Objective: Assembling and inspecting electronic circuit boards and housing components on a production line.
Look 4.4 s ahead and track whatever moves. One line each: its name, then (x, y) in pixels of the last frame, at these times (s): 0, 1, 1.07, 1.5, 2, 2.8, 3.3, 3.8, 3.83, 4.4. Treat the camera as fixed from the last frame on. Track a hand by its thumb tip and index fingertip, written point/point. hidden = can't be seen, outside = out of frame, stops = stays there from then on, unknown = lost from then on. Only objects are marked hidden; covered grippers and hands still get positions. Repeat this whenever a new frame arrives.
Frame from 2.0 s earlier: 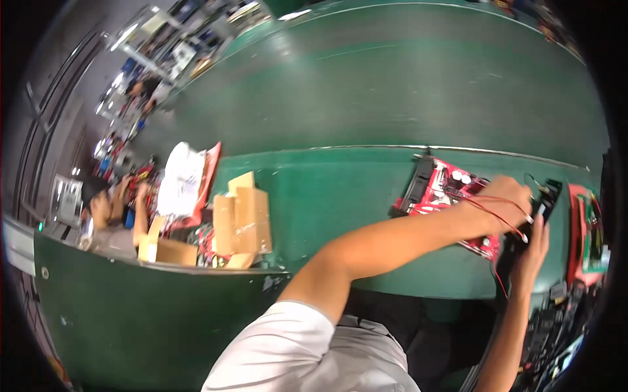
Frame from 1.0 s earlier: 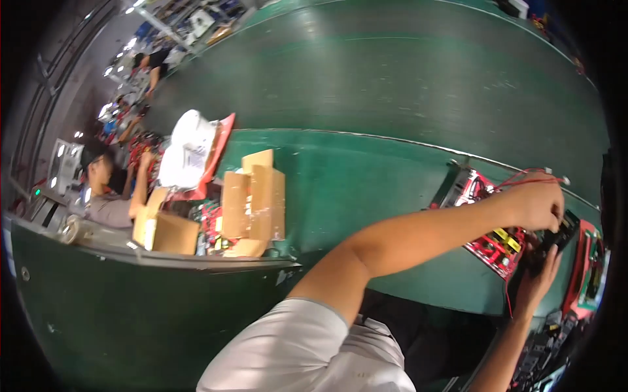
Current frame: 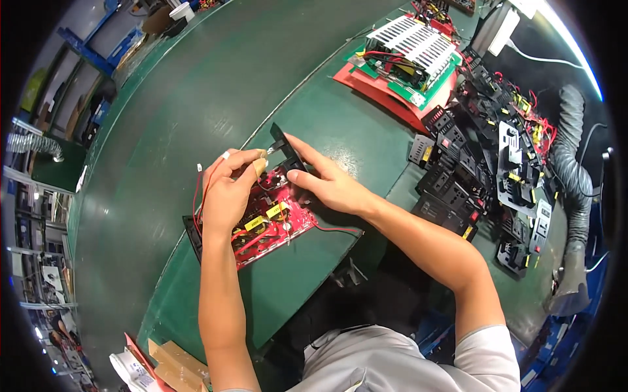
black perforated end panel: (289, 155) (284, 158) (284, 159) (289, 167) (290, 160) (300, 140) (300, 145) stops
red wires with white connectors: (208, 178) (216, 197) (218, 200) (222, 191) (164, 196) (214, 188) (237, 185) (229, 182) (229, 182) (234, 189)
left hand: (259, 163)/(260, 152) (260, 163)/(258, 158) (260, 164)/(258, 160) (261, 163)/(257, 158) (236, 181)/(234, 162) (261, 187)/(257, 173) (277, 175)/(279, 163) (270, 177)/(278, 159) (271, 177)/(279, 159) (280, 229)/(299, 216)
right hand: (290, 173)/(283, 135) (287, 182)/(284, 137) (288, 183)/(283, 137) (286, 180)/(280, 137) (301, 162)/(298, 143) (310, 154)/(307, 130) (308, 151)/(300, 138) (309, 153)/(300, 140) (309, 153)/(300, 140) (314, 147)/(307, 137)

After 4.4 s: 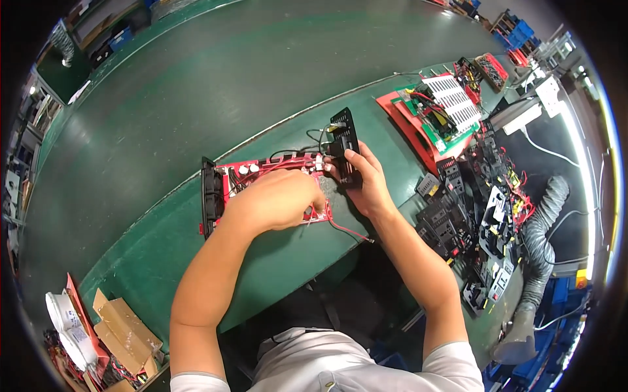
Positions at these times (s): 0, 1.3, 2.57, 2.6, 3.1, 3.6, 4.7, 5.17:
black perforated end panel: (345, 147) (338, 141) (338, 141) (338, 141) (341, 141) (342, 139) (337, 133) (337, 133)
left hand: (295, 212)/(314, 207) (335, 186)/(341, 181) (335, 170)/(338, 159) (335, 171)/(338, 160) (326, 175)/(329, 164) (324, 174)/(325, 165) (366, 136)/(354, 129) (358, 176)/(364, 162)
right hand: (350, 151)/(343, 140) (368, 202)/(363, 193) (354, 156)/(370, 135) (352, 159)/(368, 137) (341, 171)/(342, 153) (342, 175)/(347, 153) (363, 169)/(372, 146) (379, 159)/(371, 152)

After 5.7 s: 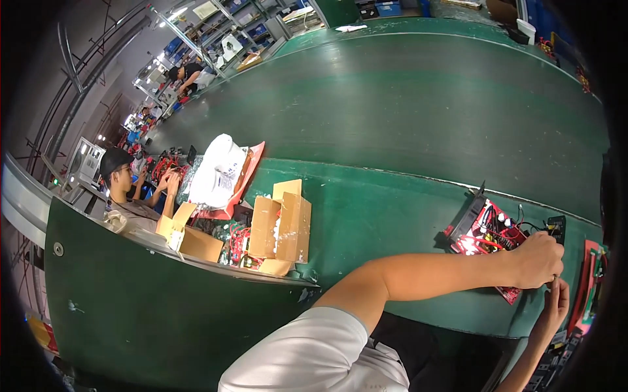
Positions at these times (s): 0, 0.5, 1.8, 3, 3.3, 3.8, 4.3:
red wires with white connectors: (515, 216) (515, 216) (515, 216) (515, 216) (515, 216) (519, 199) (533, 211)
left hand: (547, 281)/(545, 274) (554, 289)/(552, 285) (541, 268)/(549, 264) (534, 266)/(537, 261) (533, 267)/(537, 263) (538, 212)/(544, 191) (524, 216)/(538, 212)
right hand: (561, 287)/(562, 284) (560, 292)/(556, 290) (547, 272)/(541, 274) (539, 276)/(554, 262) (536, 278)/(553, 262) (539, 278)/(551, 266) (529, 279)/(541, 263)

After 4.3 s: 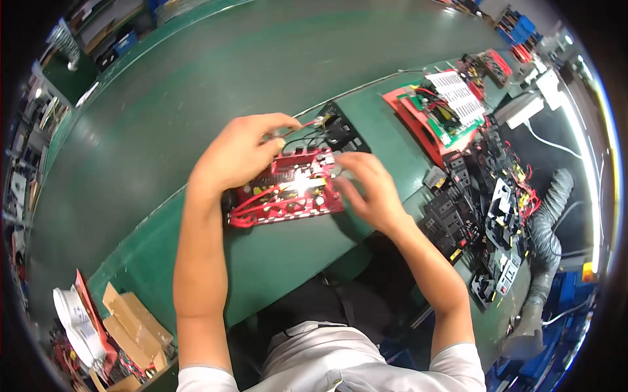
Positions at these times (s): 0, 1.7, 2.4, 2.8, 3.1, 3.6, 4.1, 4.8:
red wires with white connectors: (294, 129) (290, 155) (297, 155) (303, 156) (307, 160) (303, 162) stops
left hand: (278, 146)/(292, 128) (296, 165)/(285, 154) (294, 166)/(292, 157) (299, 164)/(296, 155) (295, 166)/(292, 157) (284, 185)/(293, 174) (284, 184)/(292, 173) (285, 185)/(297, 175)
right hand: (341, 180)/(337, 160) (310, 158)/(304, 164) (308, 157)/(305, 162) (311, 158)/(311, 162) (311, 157)/(311, 160) (315, 166)/(318, 160) (315, 174)/(315, 167) (318, 173)/(313, 167)

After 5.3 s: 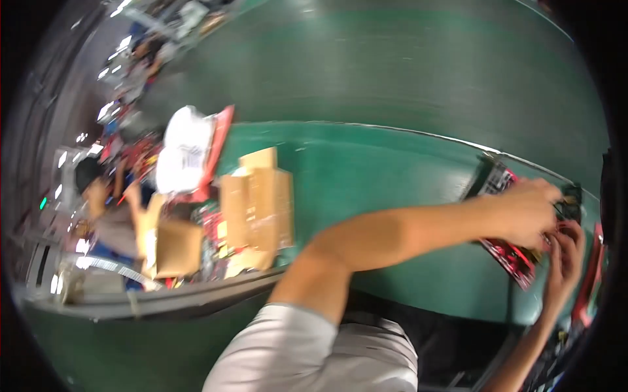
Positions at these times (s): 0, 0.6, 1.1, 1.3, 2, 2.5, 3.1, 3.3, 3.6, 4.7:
red wires with white connectors: (554, 231) (551, 230) (538, 222) (541, 225) (535, 226) (534, 227) (530, 218) (529, 207) (529, 207) (536, 225)
left hand: (538, 248)/(543, 235) (537, 237)/(537, 231) (528, 232)/(534, 222) (530, 234)/(534, 223) (511, 220)/(520, 219) (510, 220)/(521, 220) (516, 233)/(523, 224) (514, 235)/(527, 226) (512, 230)/(523, 222) (522, 225)/(536, 220)
right hand: (553, 243)/(553, 236) (553, 241)/(551, 234) (538, 231)/(537, 226) (541, 234)/(540, 227) (532, 235)/(541, 228) (531, 236)/(536, 230) (530, 229)/(533, 225) (526, 227)/(528, 225) (524, 225)/(527, 224) (523, 243)/(521, 239)

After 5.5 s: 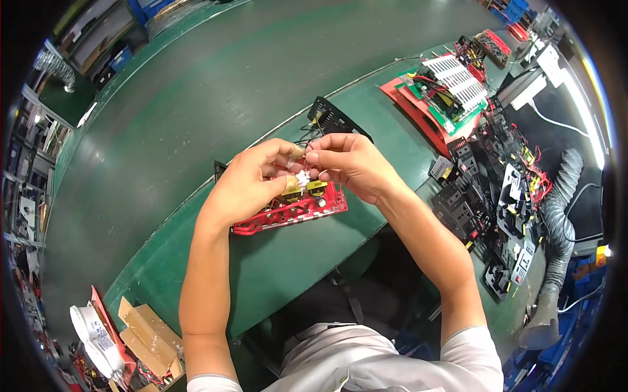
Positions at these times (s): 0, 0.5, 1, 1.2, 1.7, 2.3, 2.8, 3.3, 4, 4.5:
red wires with white connectors: (304, 157) (303, 157) (302, 156) (304, 159) (308, 151) (306, 151) (294, 177) (300, 162) (303, 149) (307, 150)
left hand: (293, 178)/(299, 157) (296, 177)/(296, 159) (296, 173)/(291, 157) (293, 172)/(290, 155) (294, 168)/(297, 150) (276, 173)/(276, 144) (265, 155)/(267, 139) (297, 177)/(295, 146) (296, 177)/(292, 134) (302, 179)/(297, 164)
right hand: (310, 153)/(308, 151) (308, 154)/(306, 153) (308, 153)/(304, 154) (307, 159)/(303, 159) (311, 147)/(310, 153) (311, 147)/(309, 152) (300, 173)/(298, 178) (305, 159)/(301, 163) (309, 148)/(306, 152) (309, 144)/(306, 149)

